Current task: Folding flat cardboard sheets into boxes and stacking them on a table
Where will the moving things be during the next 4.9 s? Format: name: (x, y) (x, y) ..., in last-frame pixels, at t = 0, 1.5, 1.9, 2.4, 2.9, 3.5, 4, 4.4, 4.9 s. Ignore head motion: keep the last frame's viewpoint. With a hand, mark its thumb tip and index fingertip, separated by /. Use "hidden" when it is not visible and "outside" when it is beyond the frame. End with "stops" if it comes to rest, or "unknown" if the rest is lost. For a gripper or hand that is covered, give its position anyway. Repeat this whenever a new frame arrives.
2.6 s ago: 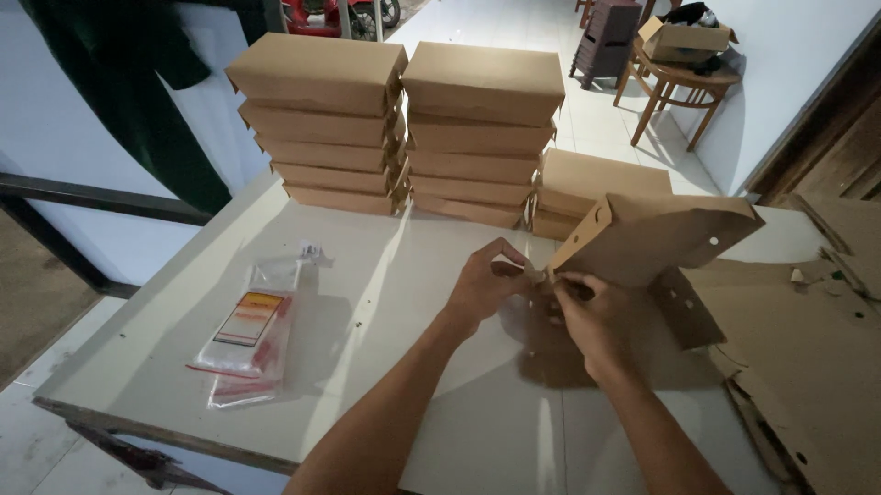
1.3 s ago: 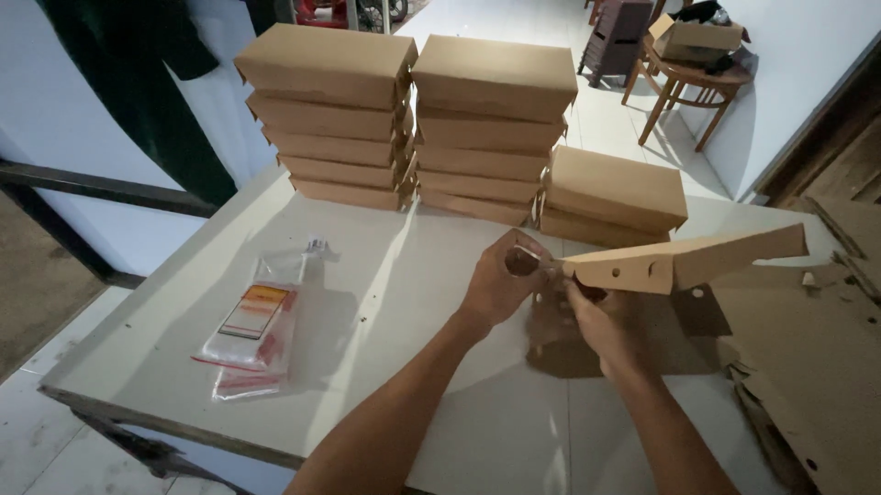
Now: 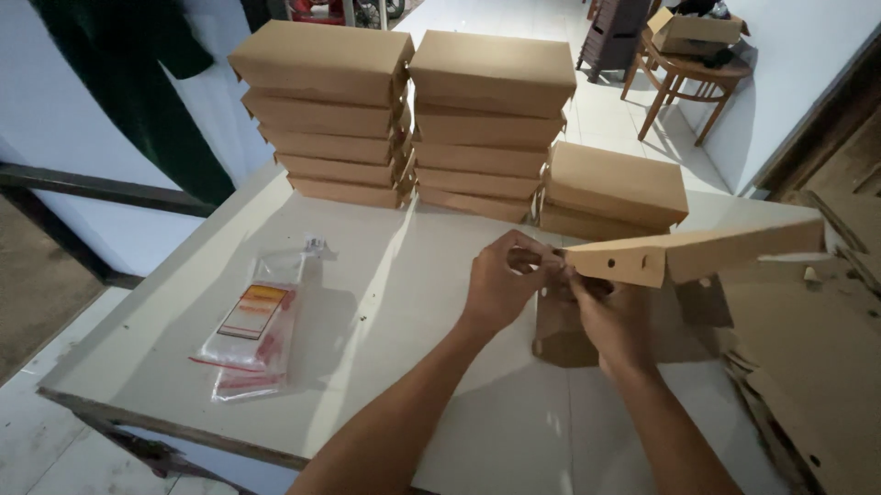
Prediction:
left hand: (556, 264)/(545, 253) (561, 261)/(547, 252) (556, 255)/(550, 254) (557, 253)/(553, 257) (547, 260)/(544, 259) (558, 261)/(557, 253) (566, 263)/(563, 259) (561, 257)/(559, 257) (558, 256)/(555, 254)
right hand: (579, 273)/(594, 256) (579, 263)/(601, 254) (583, 273)/(599, 265) (582, 273)/(590, 261) (587, 271)/(588, 270) (601, 272)/(607, 276) (583, 264)/(614, 249) (589, 273)/(608, 259) (602, 270)/(608, 258)

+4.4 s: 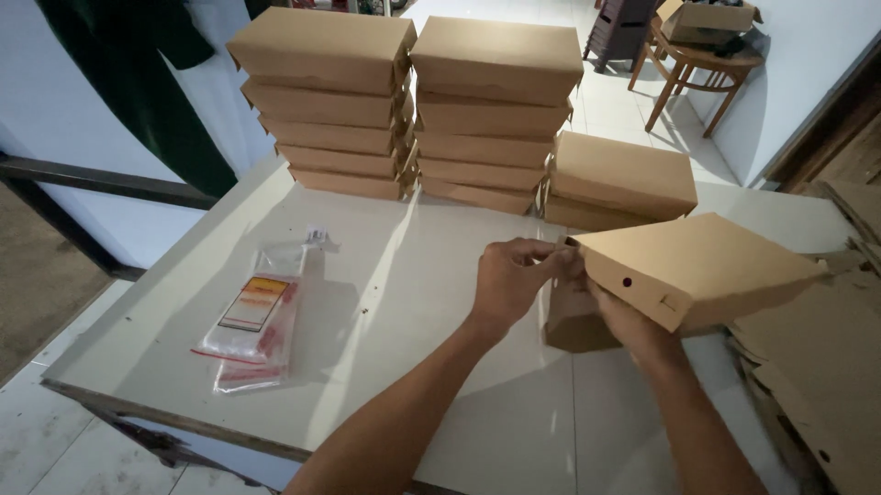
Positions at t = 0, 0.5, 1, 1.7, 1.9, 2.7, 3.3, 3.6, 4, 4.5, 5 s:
brown cardboard box with hinged lid: (668, 278) (662, 280) (657, 274) (652, 274) (652, 274) (653, 272) (654, 271) (652, 273) (648, 274) (648, 276) (655, 272)
left hand: (565, 249)/(563, 249) (562, 248)/(559, 247) (559, 250)/(560, 252) (558, 252)/(557, 262) (562, 256)/(560, 264) (567, 259)/(562, 265) (562, 259)/(554, 263) (551, 256)/(546, 272) (549, 256)/(544, 269) (539, 257)/(540, 274) (561, 256)/(559, 262)
right hand: (593, 265)/(614, 251) (607, 262)/(614, 250) (593, 251)/(597, 245) (588, 256)/(604, 245) (592, 267)/(595, 270) (599, 271)/(601, 274) (592, 260)/(596, 267) (576, 254)/(586, 277) (578, 262)/(585, 275) (575, 276)/(578, 281) (590, 251)/(592, 255)

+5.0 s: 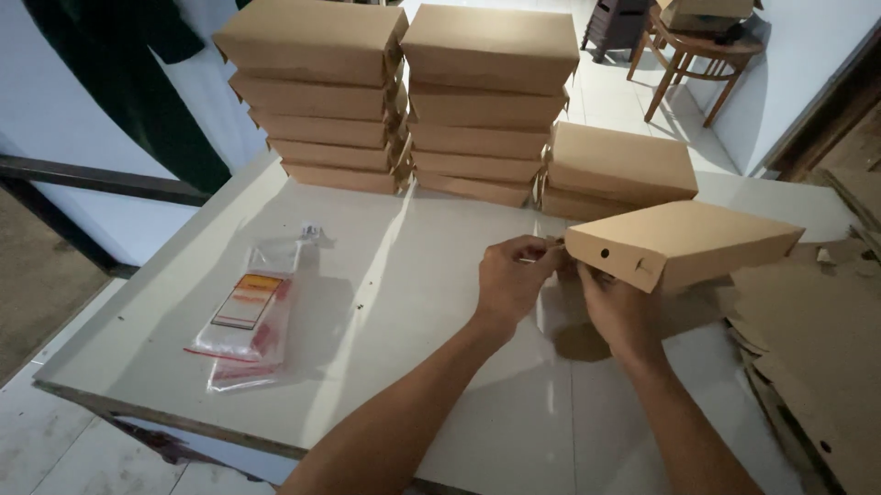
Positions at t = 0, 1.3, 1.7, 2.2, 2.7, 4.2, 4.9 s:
brown cardboard box with hinged lid: (655, 264) (656, 260) (656, 257) (653, 259) (645, 266) (642, 294) (635, 301)
left hand: (559, 250)/(557, 256) (556, 244)/(552, 238) (557, 241)/(550, 235) (557, 234)/(551, 228) (545, 237)/(552, 223) (538, 253)/(542, 226) (533, 258)/(533, 239)
right hand: (589, 244)/(591, 248) (585, 250)/(593, 250) (573, 252)/(577, 255) (574, 253)/(591, 243) (565, 269)/(581, 241) (575, 280)/(573, 279) (571, 277)/(557, 251)

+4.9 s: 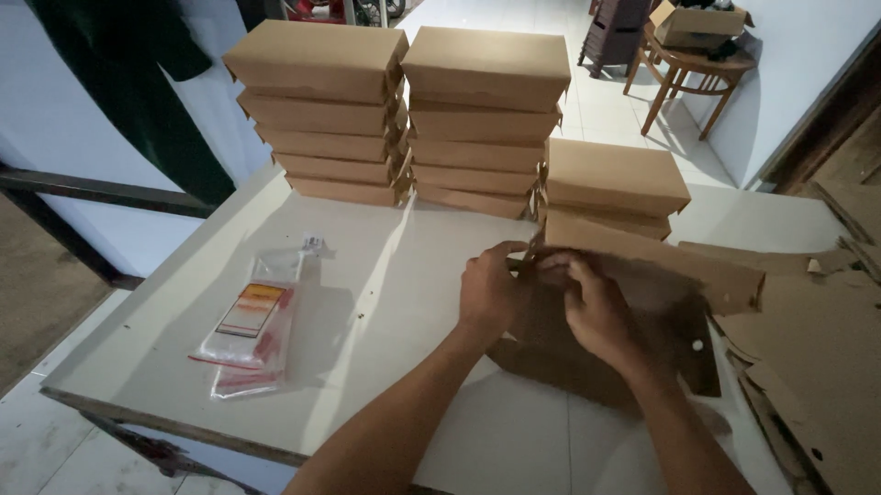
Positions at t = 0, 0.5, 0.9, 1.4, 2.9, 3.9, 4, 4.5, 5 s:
brown cardboard box with hinged lid: (626, 309) (622, 310) (618, 313) (619, 301) (554, 274) (537, 262) (528, 262) (502, 252) (497, 248)
left hand: (527, 267)/(528, 249) (530, 265)/(527, 252) (519, 257)/(525, 241) (519, 259)/(529, 252) (614, 316)/(624, 295) (604, 314)/(617, 297) (607, 317)/(604, 308) (589, 302)/(575, 297) (581, 291)/(572, 275)
right hand: (565, 286)/(551, 261) (566, 290)/(549, 275) (579, 293)/(579, 297) (568, 315)/(541, 284) (646, 330)/(666, 344) (620, 305)/(625, 319) (611, 302)/(615, 320) (592, 293)/(598, 296) (586, 285)/(589, 285)

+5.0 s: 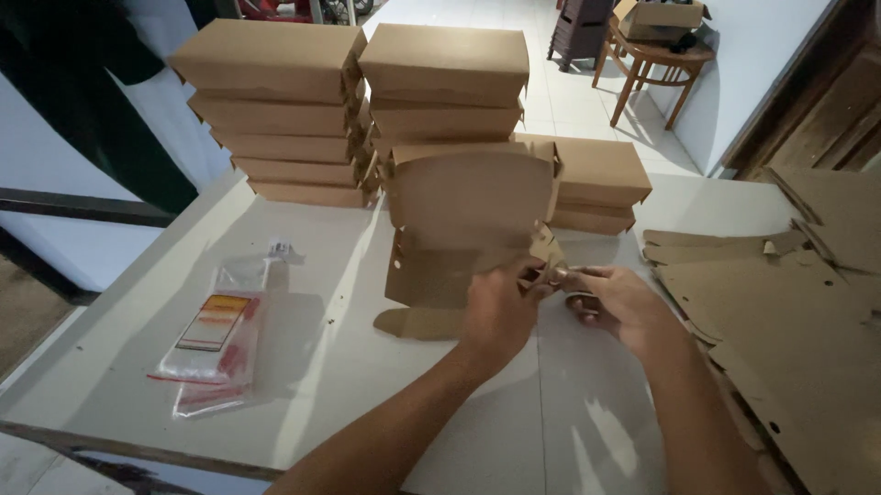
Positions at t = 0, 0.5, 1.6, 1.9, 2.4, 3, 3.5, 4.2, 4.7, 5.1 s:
brown cardboard box with hinged lid: (468, 245) (469, 236) (472, 224) (468, 221) (467, 221) (463, 214) (472, 217) (471, 226) (486, 224) (522, 238)
left hand: (550, 284)/(542, 269) (553, 276)/(551, 286) (551, 271)/(553, 248) (546, 266)/(548, 251) (541, 267)/(548, 264) (532, 267)/(540, 250) (535, 268)/(545, 249) (527, 278)/(544, 264) (521, 270)/(517, 285) (436, 265)/(416, 256)
right hand: (557, 277)/(561, 278) (555, 269)/(559, 276) (556, 256)/(561, 261) (548, 256)/(555, 254) (549, 262)/(560, 262) (555, 252)/(556, 261) (554, 254)/(557, 262) (552, 260)/(556, 260) (564, 262)/(573, 265) (530, 262)/(541, 250)

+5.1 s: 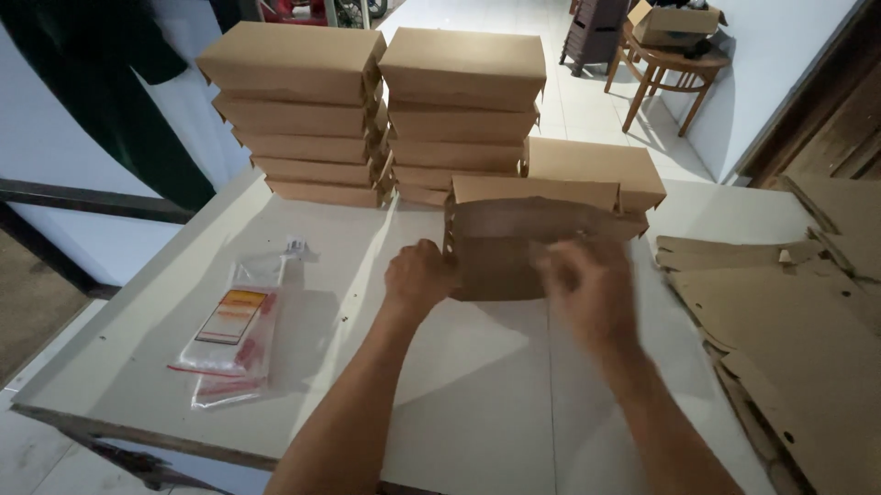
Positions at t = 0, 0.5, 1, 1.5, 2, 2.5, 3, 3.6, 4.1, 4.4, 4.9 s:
brown cardboard box with hinged lid: (534, 241) (559, 238) (580, 244) (598, 259) (599, 255) (596, 251) (592, 244) (601, 240) (583, 244) (568, 241) (558, 243)
left hand: (448, 265)/(428, 256) (476, 255)/(464, 253) (486, 266)/(490, 251) (501, 271)/(501, 257) (510, 269)/(504, 257) (514, 258)/(502, 253) (513, 259)/(510, 258) (505, 251)/(514, 251) (496, 257)/(491, 251) (490, 263)/(477, 241) (473, 269)/(471, 245)
right hand: (543, 263)/(554, 252) (497, 297)/(490, 289) (522, 267)/(523, 266) (535, 269)/(539, 270) (535, 274)/(538, 273) (526, 269)/(526, 259) (534, 286)/(515, 259) (531, 287)/(522, 277) (517, 275)/(513, 267) (640, 240)/(630, 234) (625, 249)/(674, 194)

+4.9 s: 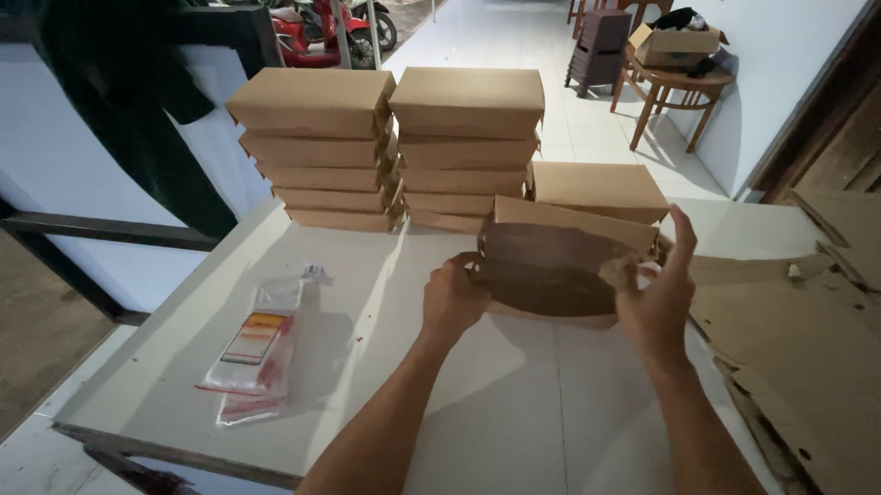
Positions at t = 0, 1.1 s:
brown cardboard box with hinged lid: (564, 261) (550, 274)
left hand: (483, 288)/(481, 266) (457, 256)/(467, 254)
right hand: (628, 266)/(673, 213) (625, 266)/(617, 262)

